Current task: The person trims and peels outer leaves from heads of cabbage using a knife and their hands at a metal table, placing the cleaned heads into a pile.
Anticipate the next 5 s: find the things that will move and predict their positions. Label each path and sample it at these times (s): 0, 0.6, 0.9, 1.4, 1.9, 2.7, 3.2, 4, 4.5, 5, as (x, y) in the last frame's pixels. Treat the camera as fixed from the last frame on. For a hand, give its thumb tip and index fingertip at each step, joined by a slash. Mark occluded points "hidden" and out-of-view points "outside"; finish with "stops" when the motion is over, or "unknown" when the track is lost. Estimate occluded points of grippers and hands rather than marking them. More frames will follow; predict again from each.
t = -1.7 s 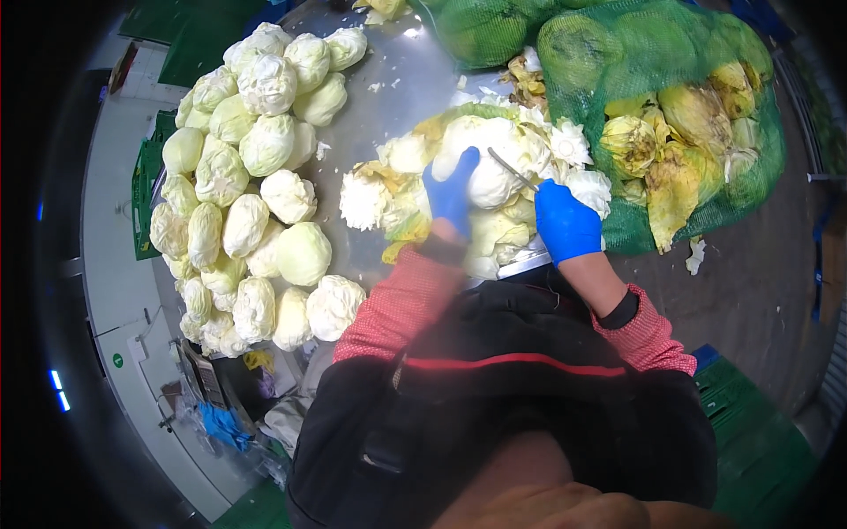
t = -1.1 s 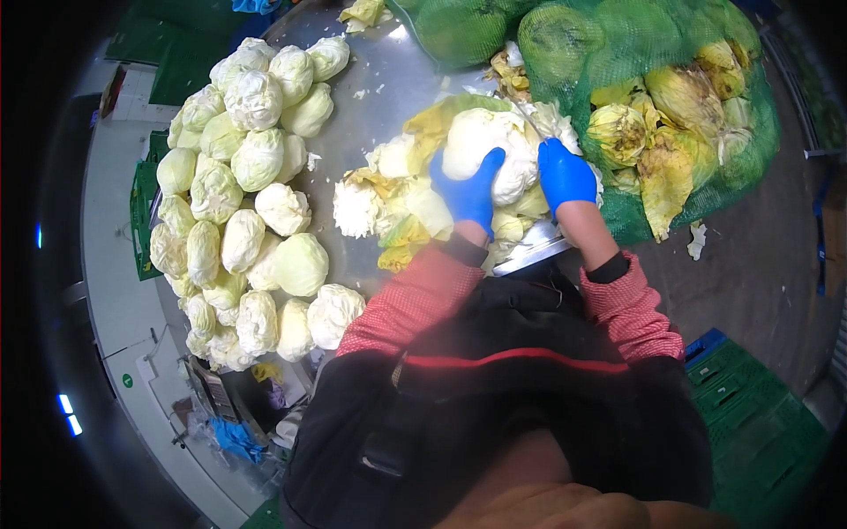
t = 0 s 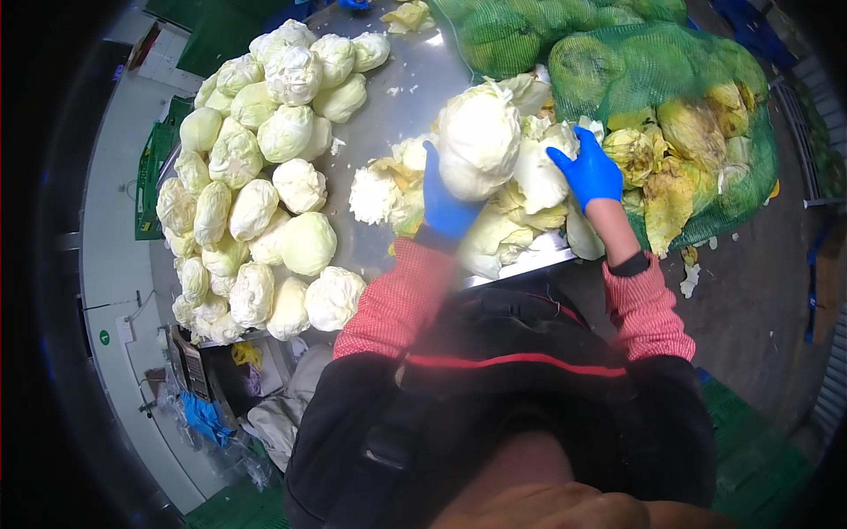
curved knife: (533, 126) (530, 126) (522, 129) (527, 177) (550, 155) (590, 118) (507, 136) (528, 128) (521, 151) (513, 173)
large white cabbage head: (478, 140) (490, 170) (488, 174) (495, 182) (500, 184) (475, 186) (489, 193) (505, 200) (502, 150) (484, 173)
left hand: (431, 143)/(475, 126) (436, 151)/(476, 146) (467, 168)/(465, 160) (496, 178)/(464, 159) (511, 192)/(470, 161) (448, 165)/(480, 159) (476, 180)/(474, 158) (494, 202)/(503, 150) (436, 144)/(455, 126) (476, 154)/(476, 149)
right hand: (552, 155)/(575, 133) (535, 151)/(521, 152) (525, 151)/(525, 152) (549, 202)/(550, 192) (528, 173)/(541, 150) (573, 156)/(579, 147) (517, 186)/(523, 151) (536, 175)/(539, 153) (553, 132)/(523, 140) (540, 199)/(540, 189)

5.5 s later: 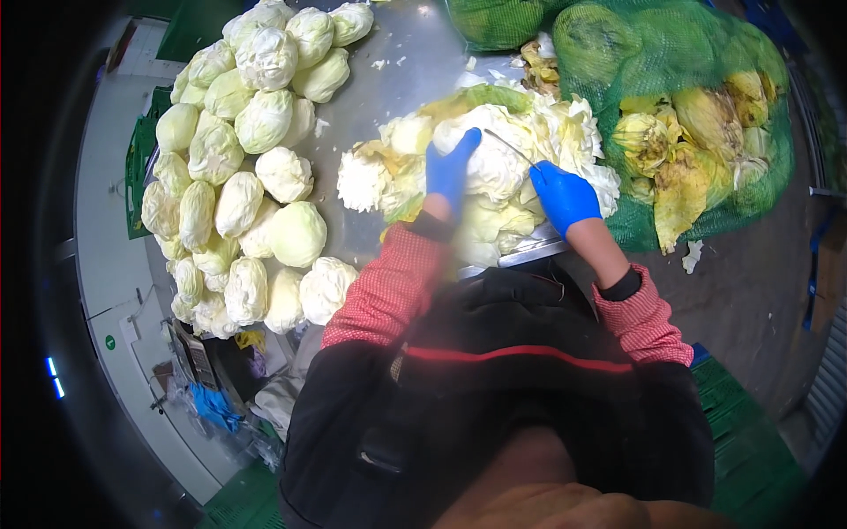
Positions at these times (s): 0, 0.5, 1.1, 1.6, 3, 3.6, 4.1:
curved knife: (513, 149) (546, 143) (539, 164) hidden hidden hidden (506, 77)
large white cabbage head: (484, 156) (492, 156) (513, 158) (515, 159) (497, 166) (464, 148) (460, 175)
left hand: (476, 133)/(472, 128) (490, 144)/(471, 125) (519, 150)/(477, 127) (523, 157)/(478, 126) (460, 154)/(482, 138) (428, 135)/(463, 117) (422, 151)/(450, 133)
right hand: (538, 178)/(542, 177) (548, 180)/(549, 173) (565, 203)/(566, 194) (574, 194)/(578, 193) (570, 150)/(584, 143) (518, 140)/(544, 96) (507, 120)/(504, 114)

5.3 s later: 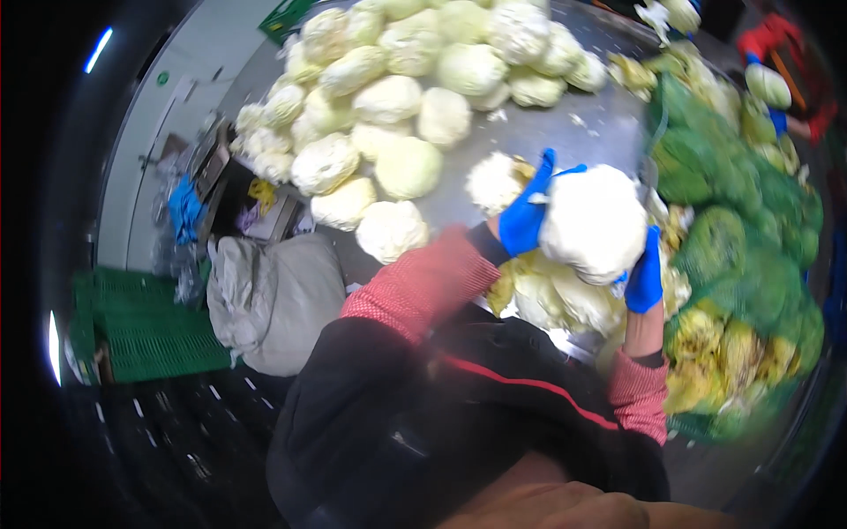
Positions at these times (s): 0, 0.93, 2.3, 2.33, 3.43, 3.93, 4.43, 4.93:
curved knife: hidden (505, 151) (628, 316) (628, 313) (636, 252) (608, 210) hidden hidden
large white cabbage head: (594, 222) (282, 56) hidden hidden hidden hidden hidden hidden
bunch of loose cabbage leaves: (559, 284) (559, 284) (575, 269) (576, 268) (552, 203) (565, 191) (806, 337) (806, 439)
left hand: (557, 167)/(602, 178) (263, 51)/(273, 54) (566, 212)/(557, 199) (574, 214)/(567, 202) (538, 158)/(535, 168) (546, 182)/(550, 157) (781, 328)/(801, 300) (805, 441)/(812, 425)
right hand: (645, 229)/(624, 210) (497, 175)/(489, 184) (606, 324)/(634, 327) (601, 322)/(634, 324) (593, 243)/(628, 251) (581, 231)/(598, 230) (773, 409)/(779, 395) (790, 461)/(788, 467)

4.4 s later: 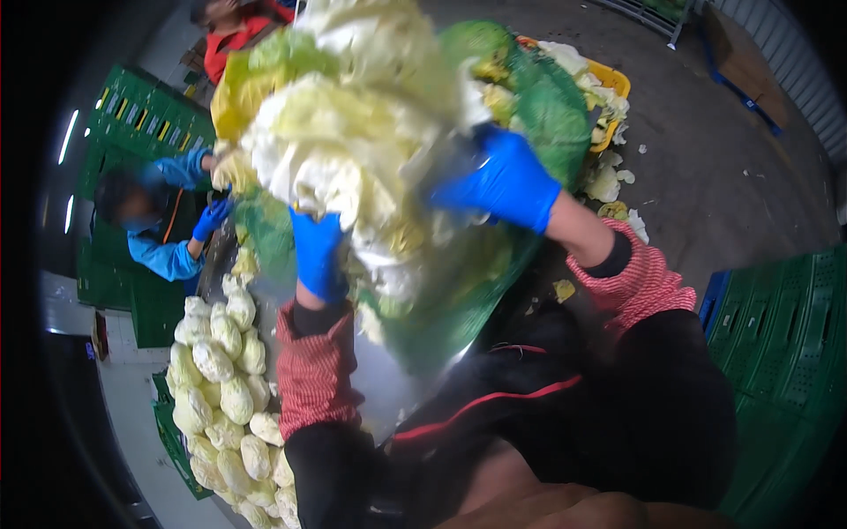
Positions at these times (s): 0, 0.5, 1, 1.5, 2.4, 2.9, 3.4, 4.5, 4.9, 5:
curved knife: hidden hidden hidden hidden (422, 248) (376, 315) (374, 321) (356, 325) (386, 332) (378, 310)
small cabbage head with yellowish leaves: (421, 276) (421, 276) (421, 276) (421, 276) (415, 301) (348, 354) (353, 353) (360, 360) (376, 357) (375, 356)
bunch of loose cabbage leaves: (357, 139) (589, 3) (595, 70) (595, 70) (595, 70) (595, 70) hidden hidden hidden hidden
left hand: (343, 203)/(321, 165) (583, 8)/(565, 1) (436, 72)/(433, 72) (386, 262)/(378, 257) (388, 304)/(399, 294) (364, 360)/(317, 334) (357, 341)/(318, 334) (357, 365)/(327, 354) (372, 367)/(358, 363) (376, 370)/(363, 364)
right hand: (426, 196)/(450, 147) (616, 22)/(629, 20) (584, 83)/(591, 87) (471, 183)/(456, 167) (429, 270)/(451, 277) (395, 343)/(393, 322) (396, 333)/(398, 327) (370, 342)/(382, 330) (401, 346)/(404, 338) (395, 333)/(397, 324)

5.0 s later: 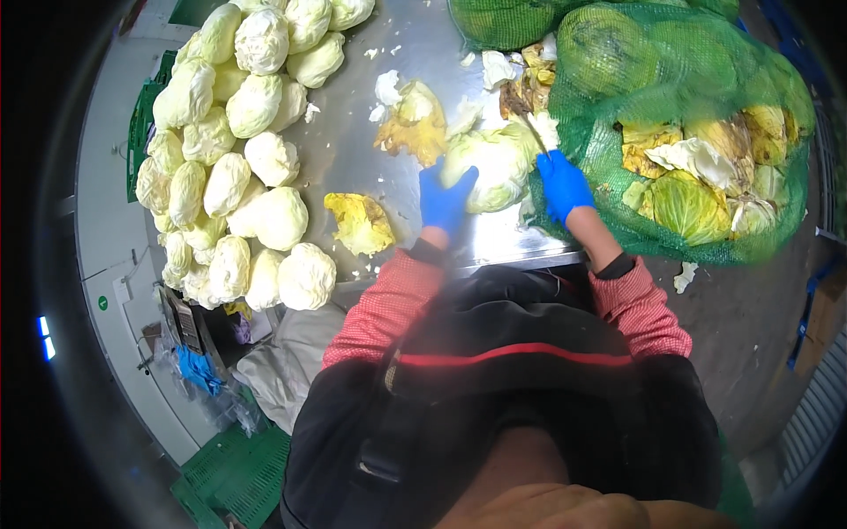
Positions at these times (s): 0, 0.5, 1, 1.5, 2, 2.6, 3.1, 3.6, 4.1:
curved knife: (536, 135) (511, 111) (516, 108) (519, 105) (523, 103) hidden hidden (536, 170) (524, 161)
small cabbage head with yellowish leaves: (486, 171) (480, 188) (485, 189) (499, 187) (508, 198) (478, 214) (501, 210) (504, 194) (512, 182)
left hand: (471, 183)/(459, 164) (465, 201)/(436, 172) (484, 186)/(451, 150) (495, 180)/(454, 149) (503, 202)/(470, 152) (477, 226)/(466, 167) (489, 188)/(485, 179) (515, 202)/(472, 152) (522, 176)/(483, 137)
right hand: (533, 171)/(539, 164) (518, 130)/(519, 123) (528, 186)/(533, 174) (533, 178)/(540, 181) (530, 122)/(532, 122) (526, 127)/(538, 113) (545, 222)/(548, 220) (539, 200)/(540, 209) (546, 192)/(552, 191)

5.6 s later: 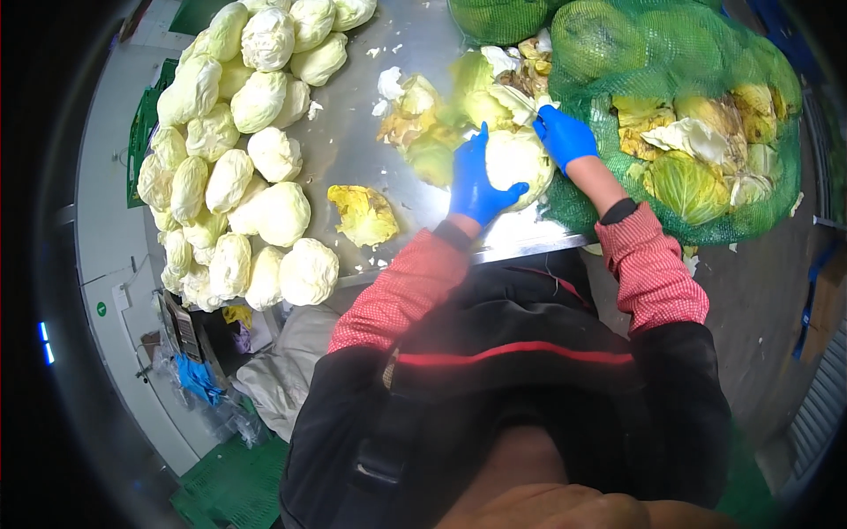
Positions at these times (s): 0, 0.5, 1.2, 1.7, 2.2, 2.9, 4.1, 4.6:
curved knife: (524, 106) (597, 98) (533, 99) (531, 152) (525, 110) (533, 86) (529, 89) (542, 179)
small cabbage head with yellowish leaves: (513, 167) (491, 156) (496, 155) (506, 165) (507, 166) (489, 130) (471, 146) (448, 116)
left hand: (523, 182)/(482, 128) (477, 152)/(484, 127) (473, 144)/(488, 128) (503, 143)/(494, 134) (506, 151)/(482, 130) (463, 129)/(482, 100) (456, 126)/(488, 117) (415, 112)/(443, 84)
right hand: (533, 128)/(541, 124) (579, 137)/(581, 141) (533, 127)/(521, 137) (555, 178)/(559, 179) (535, 140)/(548, 138) (524, 126)/(533, 126) (532, 152)/(536, 147) (561, 227)/(567, 223)

